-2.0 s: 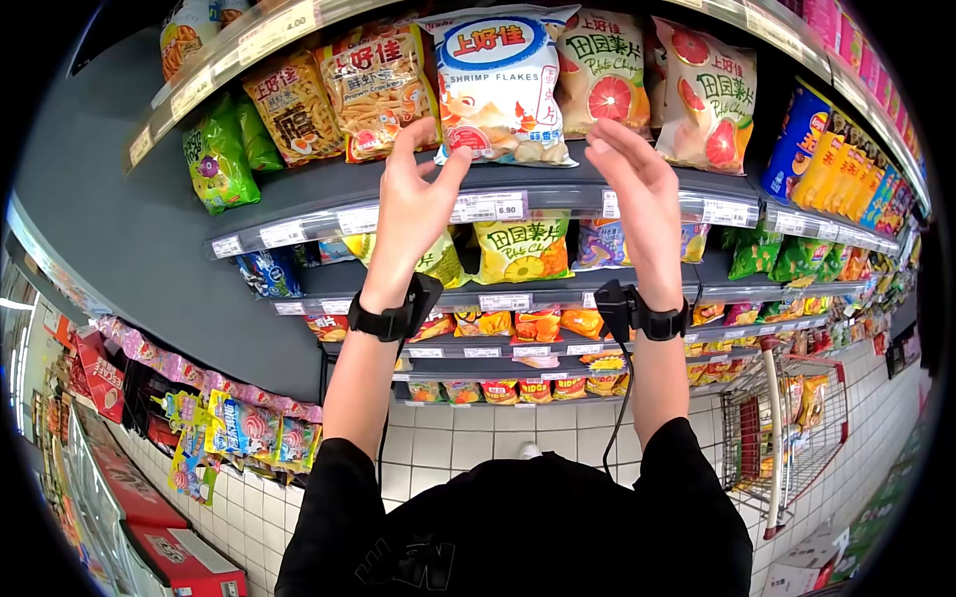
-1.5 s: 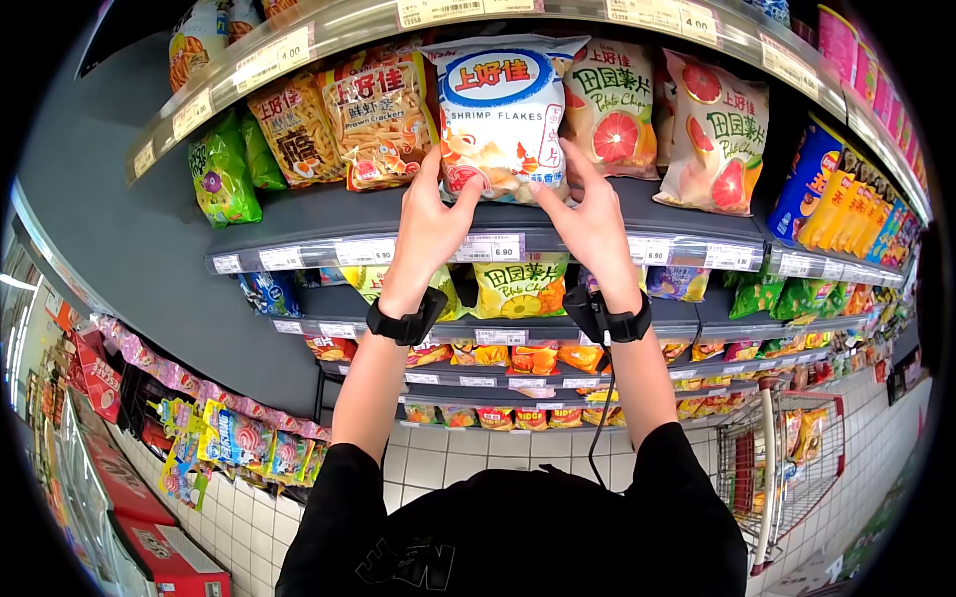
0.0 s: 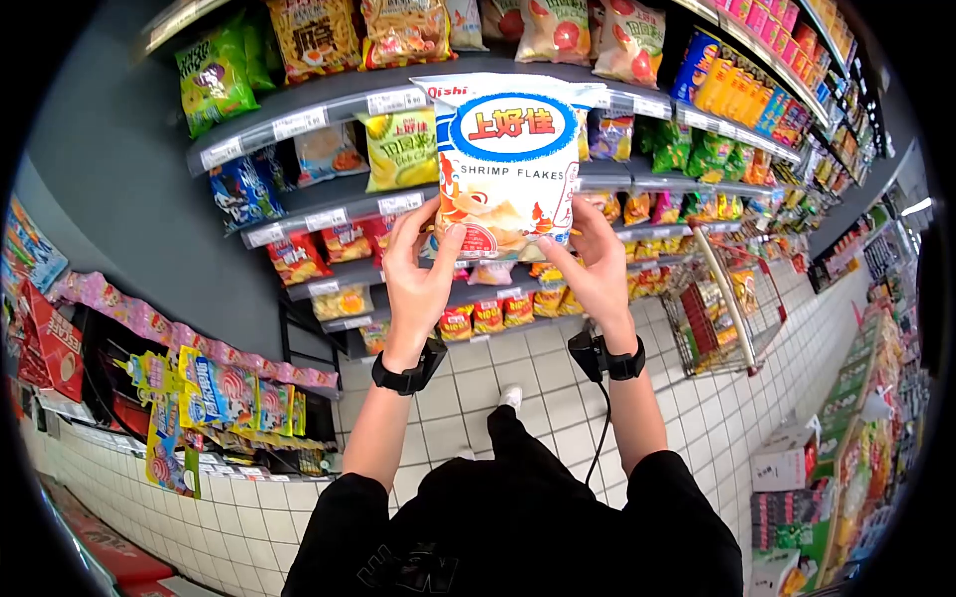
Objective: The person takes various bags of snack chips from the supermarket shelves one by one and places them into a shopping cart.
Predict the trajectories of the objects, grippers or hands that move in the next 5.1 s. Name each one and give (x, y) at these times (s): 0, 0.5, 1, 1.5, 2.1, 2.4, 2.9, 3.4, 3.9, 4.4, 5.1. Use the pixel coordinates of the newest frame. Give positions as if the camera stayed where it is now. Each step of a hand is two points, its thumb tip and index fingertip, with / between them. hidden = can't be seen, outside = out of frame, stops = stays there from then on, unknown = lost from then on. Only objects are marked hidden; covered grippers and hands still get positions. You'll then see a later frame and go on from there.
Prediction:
white and blue shrimp flakes bag: (508, 169) (633, 247) (803, 401) (818, 473) (830, 415) (827, 377) (830, 338) (832, 329) (802, 276) (748, 275) (728, 286)
left hand: (461, 225)/(439, 195) (582, 290)/(568, 257) (784, 419)/(782, 395) (818, 479)/(819, 460) (836, 401)/(829, 404) (833, 364)/(826, 364) (838, 333)/(830, 330) (840, 324)/(834, 319) (811, 273)/(806, 271) (761, 270)/(753, 270) (745, 279)/(738, 281)
right hand: (543, 238)/(564, 192) (652, 322)/(674, 281) (799, 452)/(810, 427) (822, 496)/(819, 488) (842, 428)/(839, 425) (842, 388)/(838, 386) (847, 349)/(842, 346) (849, 337)/(844, 335) (823, 278)/(817, 277) (770, 268)/(764, 269) (749, 276)/(745, 278)

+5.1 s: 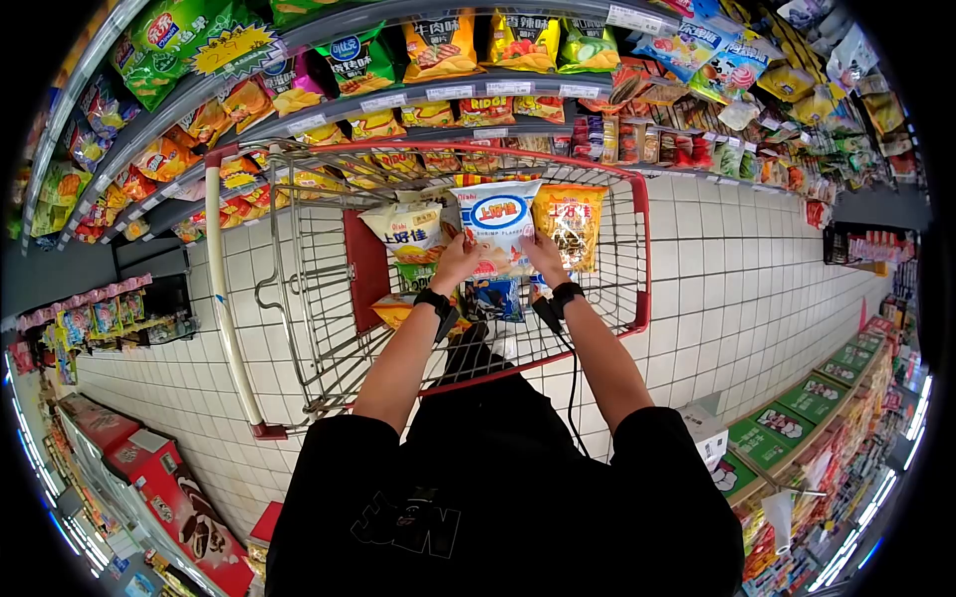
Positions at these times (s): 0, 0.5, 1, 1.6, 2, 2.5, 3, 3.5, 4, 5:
white and blue shrimp flakes bag: (497, 228) (495, 239) (505, 247) stops
left hand: (480, 240)/(473, 235) (487, 265)/(475, 252) (467, 381)/(462, 364) (278, 537)/(282, 527) (228, 544)/(228, 544) (195, 523)/(194, 525) (117, 456)/(115, 456) (72, 391)/(72, 390) (43, 335)/(41, 332) unknown
right hand: (519, 233)/(523, 230) (536, 245)/(547, 240) (534, 320)/(523, 308) (335, 464)/(325, 453) (189, 523)/(185, 513) (138, 479)/(136, 471) (75, 385)/(76, 379) (51, 336)/(52, 330) (26, 305)/(28, 298) unknown

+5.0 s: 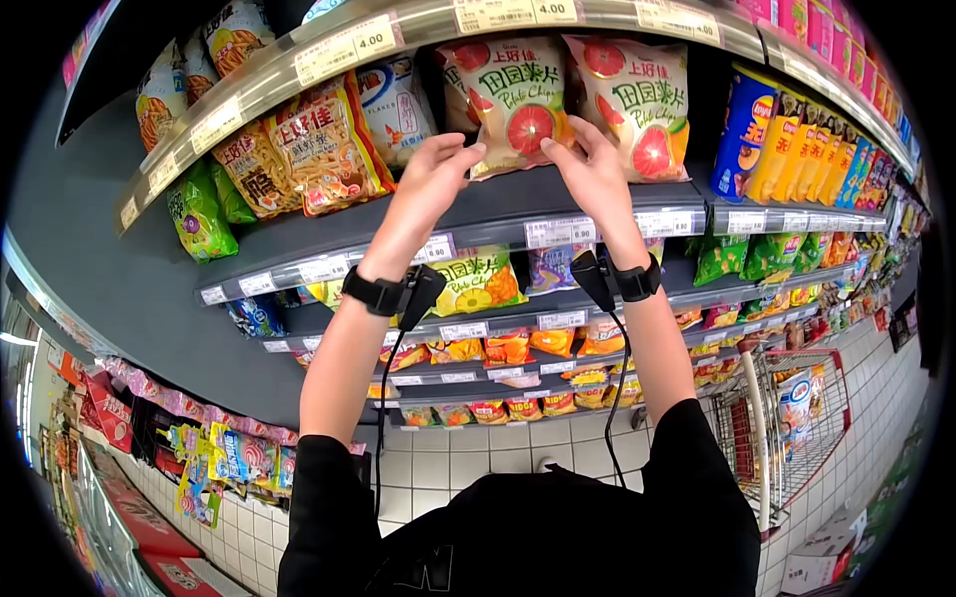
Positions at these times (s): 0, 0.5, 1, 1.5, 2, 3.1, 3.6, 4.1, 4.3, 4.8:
grapefruit potato chips bag: (515, 103) (516, 101) (500, 111) (481, 130) (444, 194) (630, 391) (739, 555) outside outside (816, 583)
left hand: (477, 140)/(465, 135) (491, 127)/(485, 118) (459, 147)/(449, 129) (433, 204)/(399, 159) (361, 267)/(331, 232) (566, 441)/(577, 373) (718, 583)/(730, 551) outside outside (816, 584)/(816, 574)
right hand: (545, 137)/(568, 115) (530, 125)/(564, 109) (512, 148)/(542, 124) (490, 195)/(522, 158) (434, 275)/(461, 211) (610, 458)/(638, 415) (734, 596)/(741, 576) outside unknown

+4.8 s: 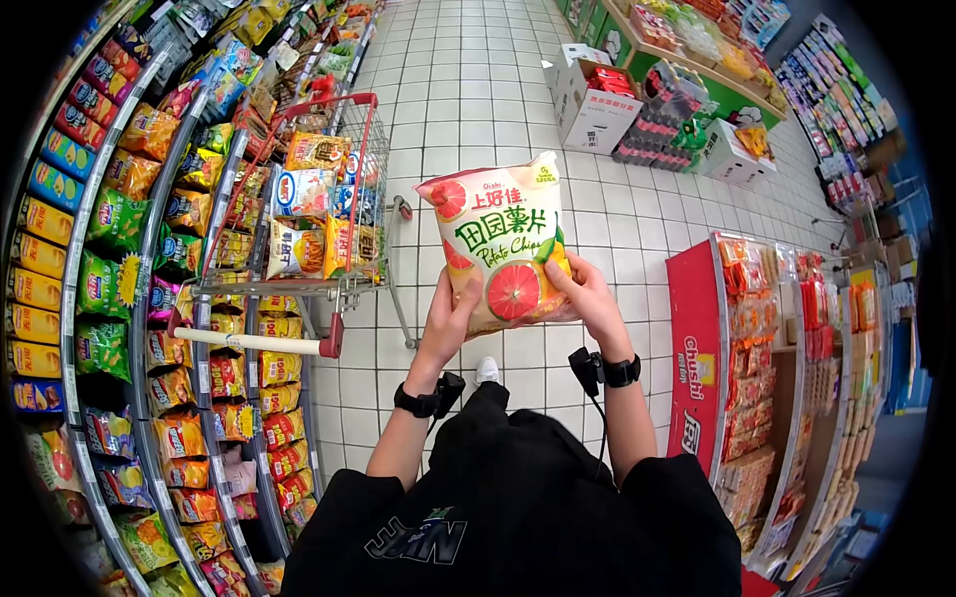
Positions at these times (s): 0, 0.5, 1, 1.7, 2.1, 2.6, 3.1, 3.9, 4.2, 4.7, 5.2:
grapefruit potato chips bag: (502, 243) (438, 169) (447, 63) (323, 84) (303, 108) (336, 120) (358, 135) (367, 132) stops
left hand: (474, 275)/(470, 252) (418, 181)/(408, 174) (450, 47)/(423, 58) (319, 75)/(310, 83) (286, 101)/(290, 107) (319, 110)/(325, 123) (340, 121)/(348, 136) (306, 96)/(314, 108) (279, 79)/(287, 84) (317, 118)/(321, 119) (506, 327)/(489, 314)
right hand: (549, 259)/(540, 255) (479, 147)/(470, 154) (482, 30)/(474, 41) (339, 47)/(337, 52) (302, 78)/(301, 84) (323, 94)/(328, 101) (348, 113)/(351, 119) (321, 81)/(327, 88) (303, 59)/(302, 71) (293, 75)/(294, 82) (334, 209)/(341, 226)

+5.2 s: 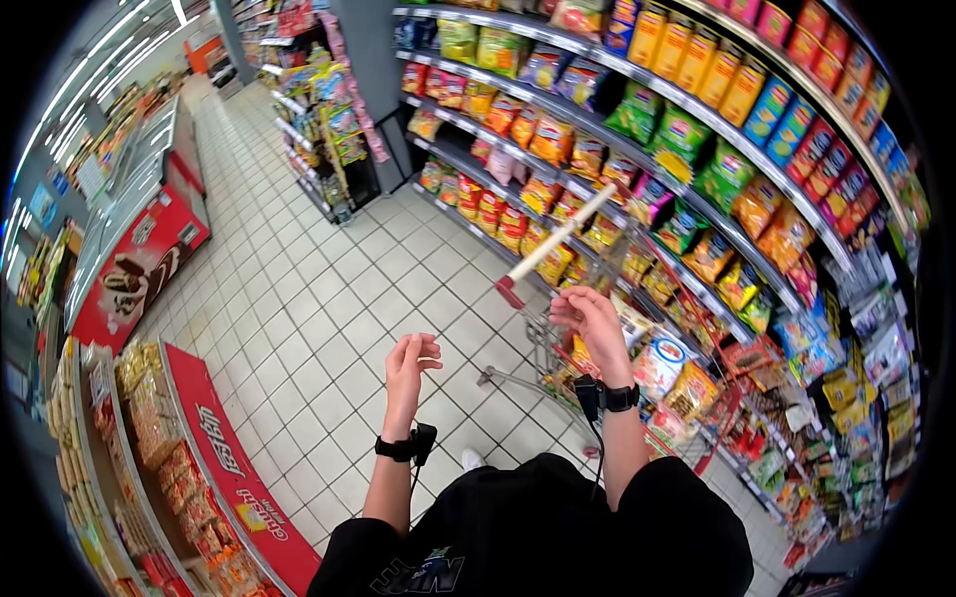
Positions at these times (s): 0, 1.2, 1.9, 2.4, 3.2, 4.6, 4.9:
grapefruit potato chips bag: (578, 13) (578, 13) (578, 13) (578, 13) (578, 13) outside outside
left hand: (415, 333)/(433, 336) (321, 160)/(328, 165) (346, 81)/(351, 85) (398, 51)/(403, 54) outside outside outside
right hand: (575, 291)/(562, 289) (417, 124)/(410, 126) (428, 58)/(426, 60) (471, 40)/(472, 44) outside outside outside

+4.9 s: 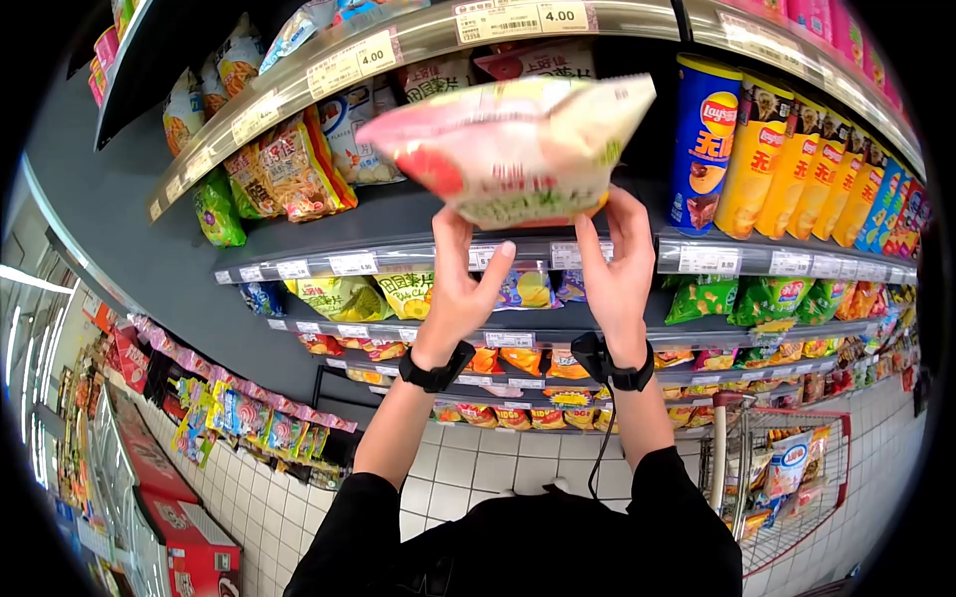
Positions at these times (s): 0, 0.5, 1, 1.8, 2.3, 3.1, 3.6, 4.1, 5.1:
grapefruit potato chips bag: (515, 154) (481, 271) (431, 395) (580, 596) outside hidden hidden hidden (862, 496)
left hand: (513, 246)/(476, 192) (466, 336)/(453, 307) (377, 536)/(329, 494) outside unknown
right hand: (585, 223)/(606, 191) (575, 316)/(594, 290) (462, 551)/(485, 539) outside unknown

